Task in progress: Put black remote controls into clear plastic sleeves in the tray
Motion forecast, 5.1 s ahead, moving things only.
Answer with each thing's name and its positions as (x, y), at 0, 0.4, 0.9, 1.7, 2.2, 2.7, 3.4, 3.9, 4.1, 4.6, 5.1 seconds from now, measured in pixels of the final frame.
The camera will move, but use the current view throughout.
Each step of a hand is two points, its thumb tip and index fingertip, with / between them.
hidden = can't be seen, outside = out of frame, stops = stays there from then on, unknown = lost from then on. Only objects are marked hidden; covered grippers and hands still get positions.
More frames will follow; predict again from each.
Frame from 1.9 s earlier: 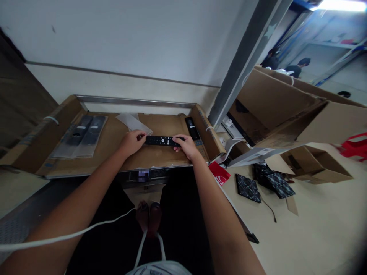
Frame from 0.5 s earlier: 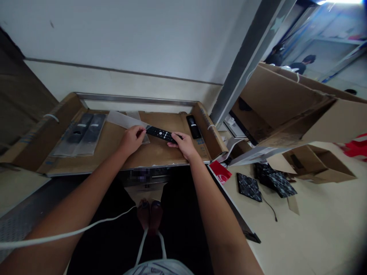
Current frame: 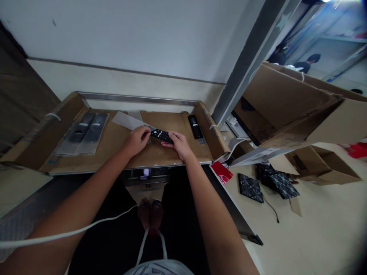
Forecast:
black remote control: (160, 135) (149, 132) (140, 131) (139, 134) (126, 131) (107, 127) (136, 158) (129, 163) (129, 164) (133, 157) (114, 129)
clear plastic sleeve: (132, 124) (133, 126) (133, 128) (142, 135) (133, 135) (110, 134) (129, 169) (123, 171) (123, 172) (125, 164) (109, 140)
left hand: (149, 134)/(151, 134) (146, 133)/(148, 132) (147, 136)/(149, 136) (141, 139)/(147, 145) (123, 127)/(127, 130) (108, 117)/(108, 119) (148, 152)/(148, 150) (144, 153)/(145, 150) (146, 156)/(147, 151) (147, 141)/(152, 153) (129, 125)/(118, 123)
right hand: (167, 132)/(165, 132) (161, 131)/(157, 132) (151, 137)/(153, 134) (155, 138)/(156, 135) (149, 146)/(152, 142) (152, 142)/(154, 139) (156, 135)/(156, 140) (155, 136)/(155, 137) (148, 144)/(148, 142) (154, 140)/(153, 137) (163, 130)/(160, 132)

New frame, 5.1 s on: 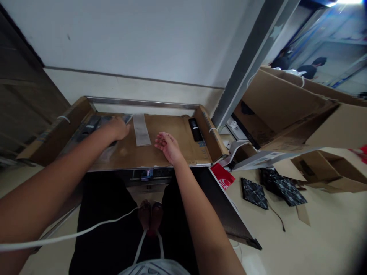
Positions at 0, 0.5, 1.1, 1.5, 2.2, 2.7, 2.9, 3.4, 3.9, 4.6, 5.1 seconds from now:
black remote control: (118, 131) (112, 130) (109, 129) stops
clear plastic sleeve: (113, 141) (110, 136) (106, 134) stops
black remote control: (196, 129) (196, 129) (196, 129) (192, 129) (183, 128) (169, 136) (163, 146) (160, 150) (160, 148) (156, 144) (149, 144)
clear plastic sleeve: (141, 130) (141, 130) (141, 130) (141, 130) (141, 130) (135, 127) (133, 127) (131, 128) (129, 129) (126, 126) (125, 125)
left hand: (132, 127)/(122, 125) (123, 124)/(116, 125) (88, 122)/(90, 120) (131, 148)/(133, 144) (146, 143)/(148, 142) (145, 139)/(146, 138) (146, 140)/(146, 139) (145, 142)/(147, 141) (146, 143)/(147, 142) (144, 139)/(145, 137) (141, 136)/(143, 134)
right hand: (163, 132)/(161, 135) (163, 132)/(162, 135) (165, 134)/(164, 134) (188, 133)/(195, 129) (184, 132)/(186, 132) (177, 138)/(176, 141) (172, 146)/(172, 149) (170, 149)/(171, 152) (169, 148)/(169, 151) (164, 143)/(163, 149) (155, 148)/(153, 145)

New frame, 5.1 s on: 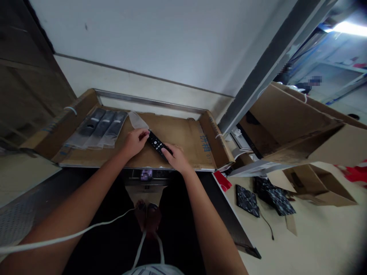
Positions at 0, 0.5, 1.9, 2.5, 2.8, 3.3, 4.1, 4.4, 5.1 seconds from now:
black remote control: (159, 145) (159, 144) (157, 147) (157, 148) (159, 143) (159, 142) (156, 140) (155, 140) (149, 132)
clear plastic sleeve: (139, 123) (139, 122) (137, 123) (139, 124) (144, 123) (145, 124) (150, 131) stops
left hand: (148, 136)/(150, 134) (147, 135)/(149, 134) (146, 136)/(145, 136) (146, 136)/(148, 137) (149, 137)/(147, 134) (146, 138)/(147, 139) (155, 147)/(155, 148) (152, 146)/(151, 147) (155, 150)/(154, 150)
right hand: (163, 149)/(160, 145) (165, 146)/(162, 148) (162, 150)/(161, 147) (162, 150)/(161, 147) (167, 146)/(163, 146) (166, 145)/(162, 147) (162, 143)/(157, 142) (158, 151)/(156, 144) (156, 144)/(158, 143)

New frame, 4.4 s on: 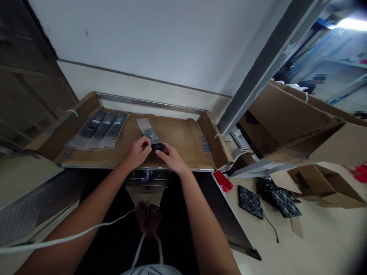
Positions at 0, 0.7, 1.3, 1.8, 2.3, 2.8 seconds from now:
black remote control: (153, 141) (147, 133) (150, 141) (156, 141) (160, 134) (132, 126)
clear plastic sleeve: (147, 132) (147, 133) (152, 148) (158, 150) (163, 143) (131, 136)
left hand: (150, 146)/(150, 147) (154, 150)/(152, 151) (153, 139)/(154, 139) (161, 139)/(157, 137) (163, 121)/(166, 130) (145, 124)/(140, 118)
right hand: (156, 151)/(155, 144) (155, 144)/(157, 144) (159, 165)/(163, 167) (163, 153)/(162, 157) (164, 144)/(155, 151) (188, 143)/(185, 145)

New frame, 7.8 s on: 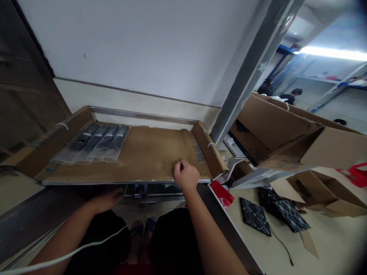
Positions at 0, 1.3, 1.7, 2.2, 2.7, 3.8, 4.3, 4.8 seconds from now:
black remote control: (118, 140) (157, 156) (176, 166) (175, 180) (174, 184) (164, 215) (160, 226) (157, 231)
clear plastic sleeve: (115, 145) (155, 165) (174, 173) (173, 185) (173, 187) (180, 167) (157, 158) (156, 155)
right hand: (180, 164)/(179, 169) (155, 155)/(154, 155) (171, 161)/(172, 158) (189, 155)/(178, 155) (190, 156)/(176, 156) (191, 146)/(184, 151) (164, 148)/(172, 139) (146, 152)/(158, 143)

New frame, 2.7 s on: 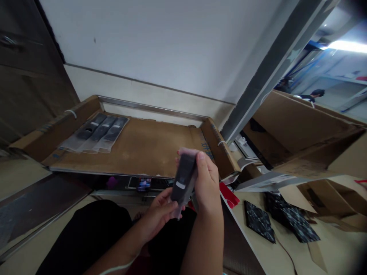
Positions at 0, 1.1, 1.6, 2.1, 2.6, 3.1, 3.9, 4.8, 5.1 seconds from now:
black remote control: (183, 180) (168, 211) (164, 222) (160, 226) (160, 230) (163, 217) (199, 151) (201, 139) (200, 137)
clear plastic sleeve: (182, 184) (191, 163) (164, 151) (164, 149) (150, 146) (145, 139) stops
left hand: (178, 203)/(179, 193) (170, 213)/(171, 220) (168, 229)/(168, 231) (167, 228)/(167, 231) (169, 231)/(166, 239) (163, 223)/(166, 228) (154, 159)/(156, 152) (152, 153)/(153, 149) (151, 152)/(152, 149)
right hand: (202, 152)/(185, 151) (202, 142)/(193, 147) (172, 142)/(180, 134) (153, 145)/(165, 137) (136, 134)/(150, 126) (183, 135)/(178, 135) (192, 152)/(201, 146) (199, 136)/(197, 137) (199, 135)/(197, 138)

